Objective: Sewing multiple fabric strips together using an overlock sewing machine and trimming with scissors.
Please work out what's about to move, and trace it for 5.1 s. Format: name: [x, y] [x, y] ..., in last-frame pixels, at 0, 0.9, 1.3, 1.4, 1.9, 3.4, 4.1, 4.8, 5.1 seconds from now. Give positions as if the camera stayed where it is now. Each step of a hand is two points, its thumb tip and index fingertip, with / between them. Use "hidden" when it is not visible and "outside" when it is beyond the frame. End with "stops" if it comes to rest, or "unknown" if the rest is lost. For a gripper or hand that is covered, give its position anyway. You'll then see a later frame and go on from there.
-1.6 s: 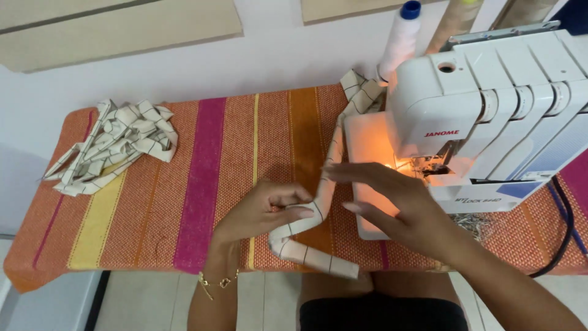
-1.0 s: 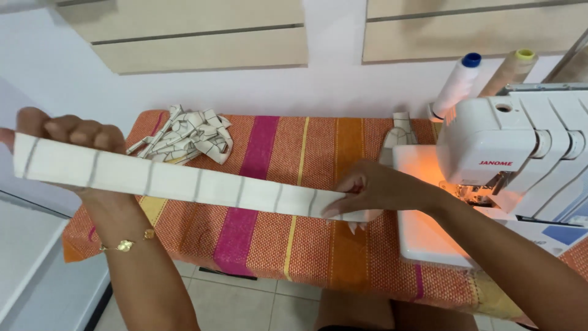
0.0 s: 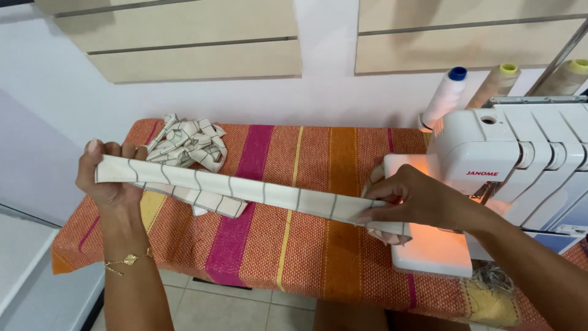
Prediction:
long cream checked fabric strip: [253, 190] [304, 218] [293, 224] [297, 225] [299, 222] [303, 212] [295, 204] [289, 219] [290, 216]
left hand: [105, 147]/[100, 169] [256, 203]/[246, 219] [205, 208]/[193, 228] [199, 211]/[191, 229] [207, 205]/[205, 220] [338, 148]/[361, 126] [278, 117]/[281, 94] [285, 255]/[305, 256] [288, 240]/[298, 220]
right hand: [359, 220]/[392, 225] [386, 236]/[398, 246] [421, 231]/[436, 244] [428, 230]/[440, 241] [454, 231]/[449, 227] [319, 218]/[327, 203] [306, 239]/[301, 235] [301, 179]/[305, 161] [298, 178]/[302, 160]

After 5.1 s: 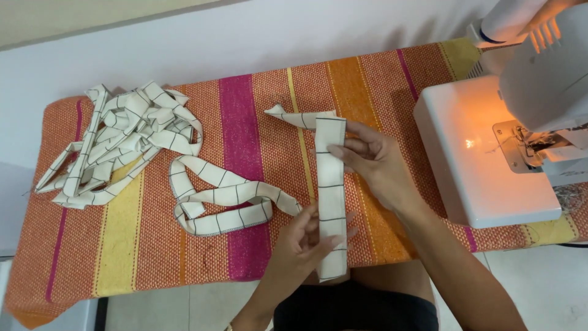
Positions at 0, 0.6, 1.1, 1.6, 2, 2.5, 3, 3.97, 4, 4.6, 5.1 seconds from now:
long cream checked fabric strip: [331, 202] [337, 187] [334, 182] [333, 183] [332, 189] [330, 192] [329, 200] [328, 201] [329, 201] [327, 205] [324, 203]
left hand: [343, 237]/[336, 202] [356, 229]/[343, 181] [356, 234]/[341, 184] [354, 238]/[343, 187] [355, 239]/[344, 194] [354, 240]/[341, 197] [356, 235]/[349, 213] [351, 241]/[344, 216] [352, 241]/[346, 217] [352, 239]/[346, 220] [349, 238]/[337, 216]
right hand: [331, 150]/[325, 122] [349, 205]/[348, 206] [379, 203]/[375, 208] [358, 229]/[373, 214] [355, 223]/[362, 222] [360, 220]/[363, 217] [351, 228]/[361, 221] [346, 242]/[357, 228] [346, 242]/[357, 228] [368, 243]/[359, 240] [346, 236]/[366, 228]

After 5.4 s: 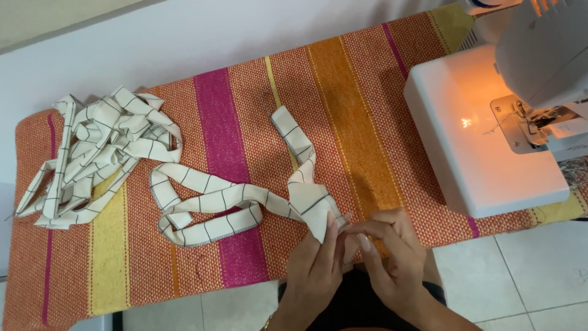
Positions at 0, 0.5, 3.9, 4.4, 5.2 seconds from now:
long cream checked fabric strip: [314, 207] [315, 211] [287, 188] stops
metal scissors with striped ribbon: hidden hidden [553, 287] [375, 273] [366, 254]
left hand: [346, 236]/[333, 220] [344, 241]/[336, 226] [349, 234]/[345, 208] [343, 217]/[341, 213] [337, 217]/[331, 206]
right hand: [360, 238]/[349, 226] [344, 236]/[342, 226] outside/[496, 283] [383, 297]/[361, 289] [367, 265]/[353, 275]

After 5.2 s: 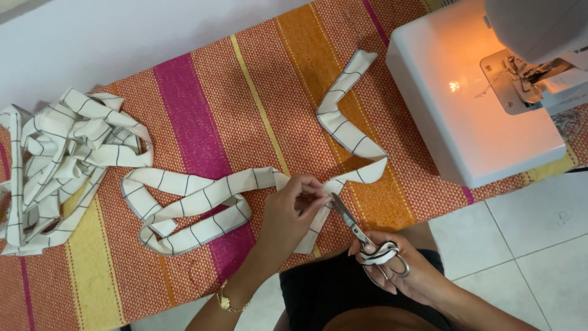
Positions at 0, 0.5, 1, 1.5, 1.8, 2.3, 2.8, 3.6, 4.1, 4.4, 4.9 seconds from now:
long cream checked fabric strip: [274, 179] [275, 178] [283, 186] [321, 200] [321, 192] [349, 125] [277, 164] [296, 182] [283, 177] [289, 178] [292, 174]
metal scissors with striped ribbon: [363, 239] [366, 245] [395, 278] [424, 219] [414, 198] [402, 187] stops
left hand: [329, 201]/[321, 190] [336, 197]/[336, 185] [530, 168]/[549, 190] [364, 174]/[337, 176] [342, 164]/[335, 167] outside outside/[162, 1] [211, 79]/[221, 29] [168, 74]/[180, 91] [334, 230]/[346, 239] [177, 48]/[210, 30]
right hand: [364, 246]/[352, 257] [359, 260]/[354, 264] [399, 293]/[375, 263] [456, 249]/[434, 219] [465, 232]/[424, 203] [316, 235]/[302, 209] [354, 303]/[347, 297] [359, 317]/[352, 313] [393, 316]/[371, 318] [362, 274]/[342, 267] [376, 326]/[359, 324]

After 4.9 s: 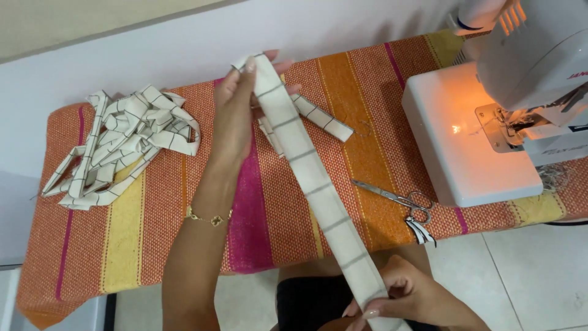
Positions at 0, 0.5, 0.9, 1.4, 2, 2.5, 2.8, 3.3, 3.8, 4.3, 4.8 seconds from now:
long cream checked fabric strip: [311, 175] [279, 163] [272, 165] [269, 169] [269, 171] [263, 164] [282, 170] [280, 175] [322, 196] [317, 218] [318, 203]
left hand: [253, 62]/[274, 55] [227, 103]/[221, 123] [369, 261]/[373, 206] [376, 256]/[367, 241] [393, 231]/[390, 226] [557, 195]/outside [426, 279]/[434, 230] [379, 243]/[385, 249] [302, 280]/[315, 270] [318, 257]/[339, 257] [305, 277]/[323, 273]
right hand: [362, 311]/[348, 312] [377, 268]/[371, 219] [371, 263]/[359, 220] [369, 263]/[372, 208] [370, 258]/[374, 239] [382, 260]/[385, 240] [461, 253]/[424, 250] [397, 223]/[409, 242] [376, 105]/[385, 146] [327, 230]/[322, 248] [350, 97]/[333, 88]

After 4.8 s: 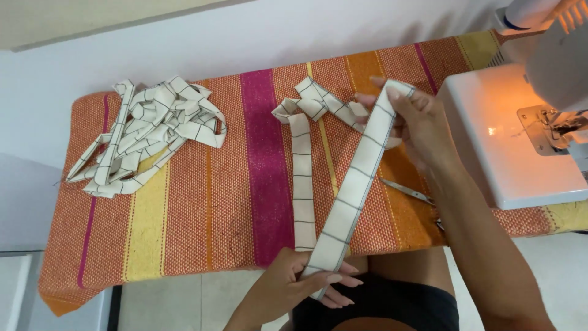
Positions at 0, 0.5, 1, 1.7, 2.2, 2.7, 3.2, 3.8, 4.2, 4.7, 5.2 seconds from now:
long cream checked fabric strip: [349, 198] [347, 201] [358, 198] [368, 199] [372, 184] [379, 182] [388, 189] [395, 194] [394, 196] [391, 196] [380, 192]
metal scissors with striped ribbon: [413, 193] [413, 193] [413, 193] [413, 193] [413, 193] [413, 193] [413, 193] [413, 193] [413, 193] [413, 193] [424, 198]
left hand: [341, 271]/[356, 268] [364, 247]/[373, 250] [356, 262]/[370, 259] [374, 242]/[386, 240] [370, 266]/[374, 251] [388, 214]/[397, 208] [391, 225]/[400, 223] [402, 239]/[409, 231] [401, 240]/[409, 234] [399, 236]/[408, 233] [389, 232]/[356, 238]
right hand: [391, 90]/[371, 81] [371, 234]/[359, 241] [384, 108]/[363, 97] [376, 162]/[358, 177] [391, 118]/[363, 117] [394, 161]/[399, 165] [393, 209]/[397, 199] [402, 194]/[408, 187] [440, 186]/[441, 181] [461, 233]/[436, 201] [437, 216]/[422, 203]

